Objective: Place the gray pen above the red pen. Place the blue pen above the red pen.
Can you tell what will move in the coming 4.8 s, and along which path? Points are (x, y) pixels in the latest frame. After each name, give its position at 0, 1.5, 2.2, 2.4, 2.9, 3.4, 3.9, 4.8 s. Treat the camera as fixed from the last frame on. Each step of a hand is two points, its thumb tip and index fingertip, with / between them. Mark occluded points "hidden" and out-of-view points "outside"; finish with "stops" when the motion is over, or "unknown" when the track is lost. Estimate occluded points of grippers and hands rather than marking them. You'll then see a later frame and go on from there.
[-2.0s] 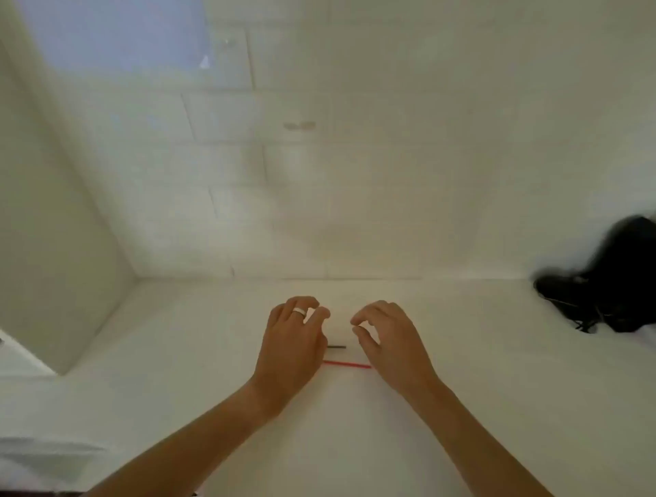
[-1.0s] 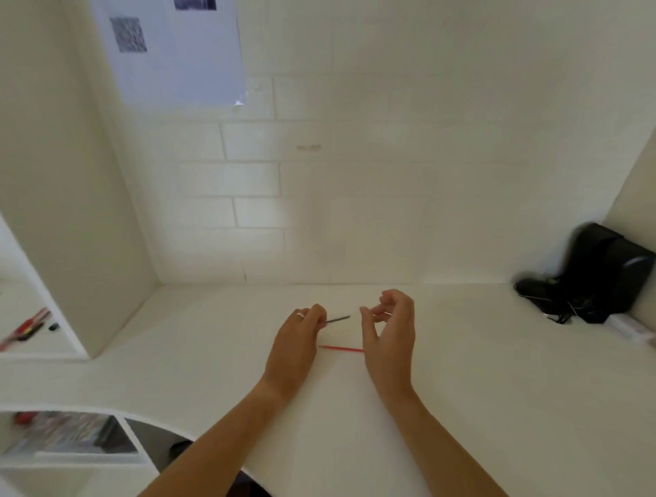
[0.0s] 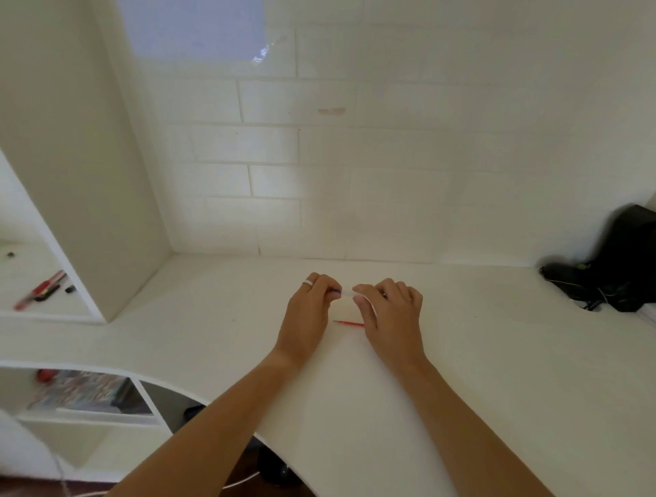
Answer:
black pen refill: hidden (355, 291) (346, 287) (343, 286) (347, 289) (351, 289) (372, 292) hidden
blue pen end cap: hidden hidden (281, 301) (282, 299) (288, 298) (293, 298) (310, 297) (345, 294)
left hand: (329, 294)/(340, 296) (347, 297)/(347, 289) (339, 287)/(325, 305) (331, 287)/(327, 298) (332, 290)/(332, 299) (326, 301)/(342, 287) (334, 292)/(341, 289) (335, 288)/(333, 305)
right hand: (364, 295)/(359, 291) (366, 292)/(362, 295) (384, 289)/(373, 277) (398, 278)/(393, 275) (391, 280)/(386, 277) (395, 277)/(394, 269) (394, 293)/(387, 293) (370, 294)/(363, 297)

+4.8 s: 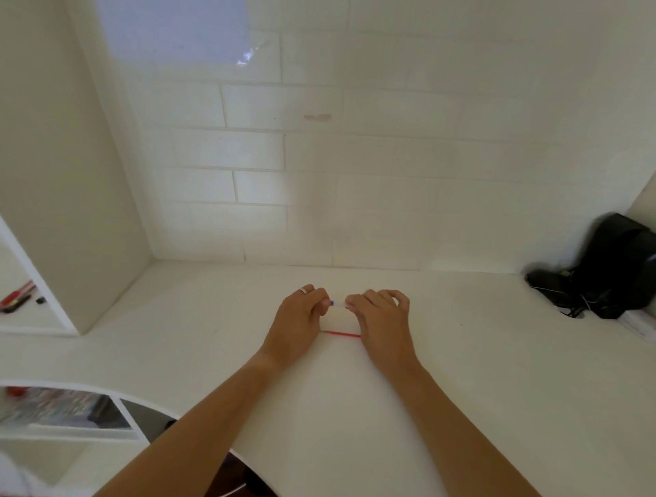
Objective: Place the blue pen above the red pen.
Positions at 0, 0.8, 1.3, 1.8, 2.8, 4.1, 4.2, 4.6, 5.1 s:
blue pen end cap: (331, 303) (329, 307) (333, 299) (336, 308) hidden (295, 299) (296, 298) (296, 299) hidden
left hand: (321, 297)/(319, 315) (322, 297)/(324, 312) (323, 297)/(327, 307) (329, 301)/(329, 314) (327, 297)/(326, 309) (283, 304)/(301, 296) (287, 304)/(301, 292) (293, 305)/(294, 290) (334, 311)/(335, 302)
right hand: (357, 303)/(350, 306) (358, 304)/(350, 312) (362, 302)/(352, 311) (363, 301)/(361, 322) (354, 304)/(349, 306) (360, 308)/(356, 308) stops

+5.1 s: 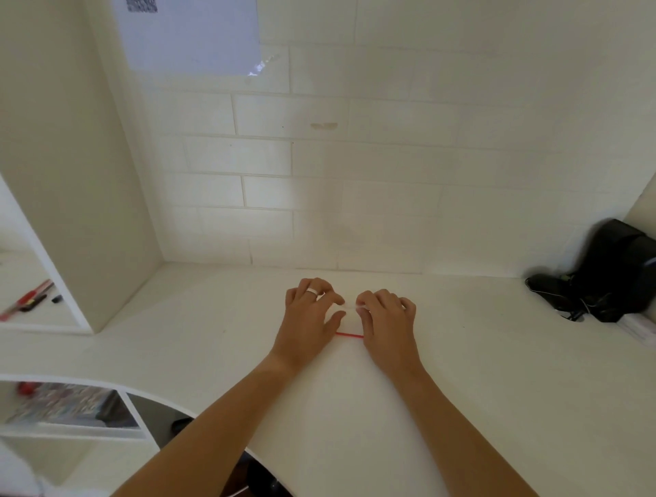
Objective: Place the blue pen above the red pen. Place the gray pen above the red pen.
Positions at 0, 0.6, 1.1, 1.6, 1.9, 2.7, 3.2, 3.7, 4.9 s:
translucent pen barrel: (354, 307) (356, 301) (373, 297) (376, 295) (373, 297) (371, 296) (376, 298) (377, 299) (367, 299)
red pen refill: (350, 335) (350, 335) (350, 335) (350, 335) (350, 335) (353, 331) (330, 298) (333, 300) (334, 294)
black pen refill: hidden hidden (351, 294) (330, 281) (326, 284) stops
left hand: (339, 313)/(339, 304) (322, 308)/(335, 296) (304, 295)/(311, 292) (312, 312)/(319, 303) (310, 314)/(315, 314) (351, 328)/(348, 327) (305, 301)/(316, 301) (307, 305)/(321, 302) (318, 289)/(303, 273)
right hand: (367, 308)/(361, 308) (370, 304)/(362, 304) (380, 302)/(375, 300) (388, 302)/(384, 301) (384, 303)/(381, 302) (381, 302)/(379, 301) (390, 310)/(376, 295) (391, 314)/(377, 295) (381, 307)/(366, 297)

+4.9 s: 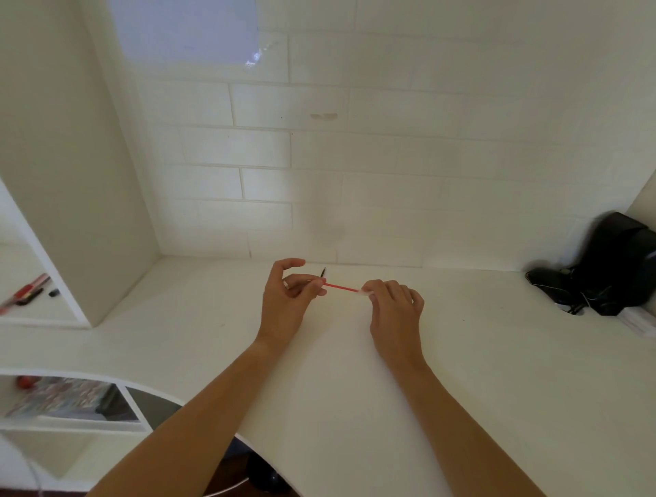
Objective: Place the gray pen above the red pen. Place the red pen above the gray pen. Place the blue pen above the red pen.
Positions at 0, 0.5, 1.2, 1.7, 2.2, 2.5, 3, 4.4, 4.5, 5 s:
translucent pen barrel: (367, 292) (370, 290) (362, 294) (354, 299) (354, 299) (357, 297) (356, 297) (364, 297) (363, 297) (357, 298)
red pen refill: (334, 287) (301, 295) (333, 296) (334, 298) (341, 298) (347, 297) hidden hidden hidden hidden
blue pen end cap: (302, 295) (302, 295) hidden hidden hidden hidden hidden (303, 295) (300, 293) (336, 297)
left hand: (318, 282)/(303, 266) (294, 272)/(276, 259) (337, 296)/(335, 282) (341, 293)/(332, 283) (332, 300)/(338, 289) (345, 304)/(338, 295) (339, 302)/(338, 301) (300, 295)/(306, 293) (297, 293)/(307, 294) (327, 302)/(334, 301)
right hand: (381, 300)/(366, 290) (385, 303)/(371, 288) (374, 299)/(362, 289) (366, 301)/(353, 296) (366, 302)/(354, 295) (372, 301)/(359, 294) (369, 299)/(358, 293) (373, 299)/(362, 295) (372, 299)/(362, 295) (368, 300)/(357, 297)

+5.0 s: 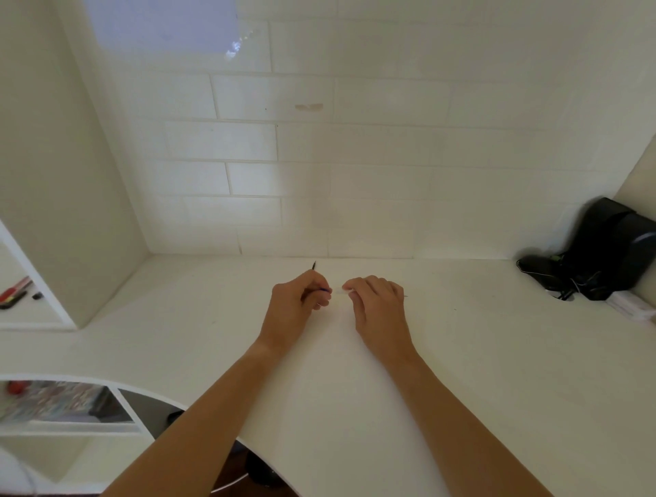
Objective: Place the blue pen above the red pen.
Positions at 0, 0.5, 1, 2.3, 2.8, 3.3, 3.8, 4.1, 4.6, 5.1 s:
translucent pen barrel: (348, 291) (345, 292) (343, 294) (346, 295) (345, 294) (344, 296) (344, 297) (342, 297) (343, 295) (322, 278)
left hand: (318, 296)/(325, 294) (322, 296)/(327, 293) (325, 297)/(326, 295) (323, 297)/(326, 295) (318, 294)/(327, 292) (325, 294)/(328, 295) (320, 294)/(324, 298) (317, 294)/(322, 299) (334, 297)/(334, 288) (291, 285)/(302, 283)
right hand: (359, 292)/(348, 290) (356, 292)/(346, 290) (353, 293)/(345, 294) (346, 298)/(345, 287) (344, 301)/(345, 294) (351, 293)/(346, 296) (348, 297)/(351, 300) (346, 295)/(348, 302) (349, 293)/(348, 298) (392, 301)/(387, 277)

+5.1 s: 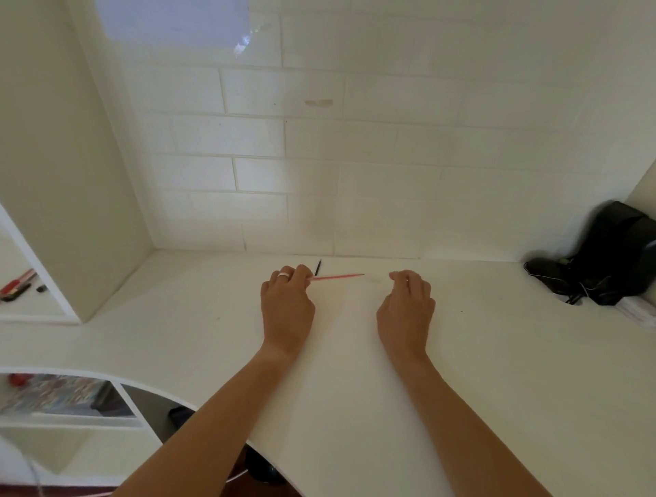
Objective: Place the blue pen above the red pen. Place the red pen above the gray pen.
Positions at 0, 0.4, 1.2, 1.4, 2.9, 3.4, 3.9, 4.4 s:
translucent pen barrel: (328, 277) (325, 278) (328, 281) (330, 283) (343, 283) (343, 287) (346, 288) (347, 297)
red pen refill: (336, 277) (332, 277) (334, 281) (336, 283) (347, 283) (348, 287) (350, 288) (350, 297)
left hand: (296, 283)/(307, 281) (290, 290)/(303, 282) (293, 290)/(306, 285) (294, 291)/(307, 284) (304, 292)/(322, 288) (306, 290)/(322, 292) (314, 293)/(328, 292) (317, 296)/(326, 295)
right hand: (398, 302)/(394, 277) (376, 300)/(373, 287) (374, 300)/(371, 286) (381, 293)/(374, 287) (375, 283)/(374, 277) (376, 293)/(378, 272) (383, 295)/(375, 284) (384, 301)/(375, 297)

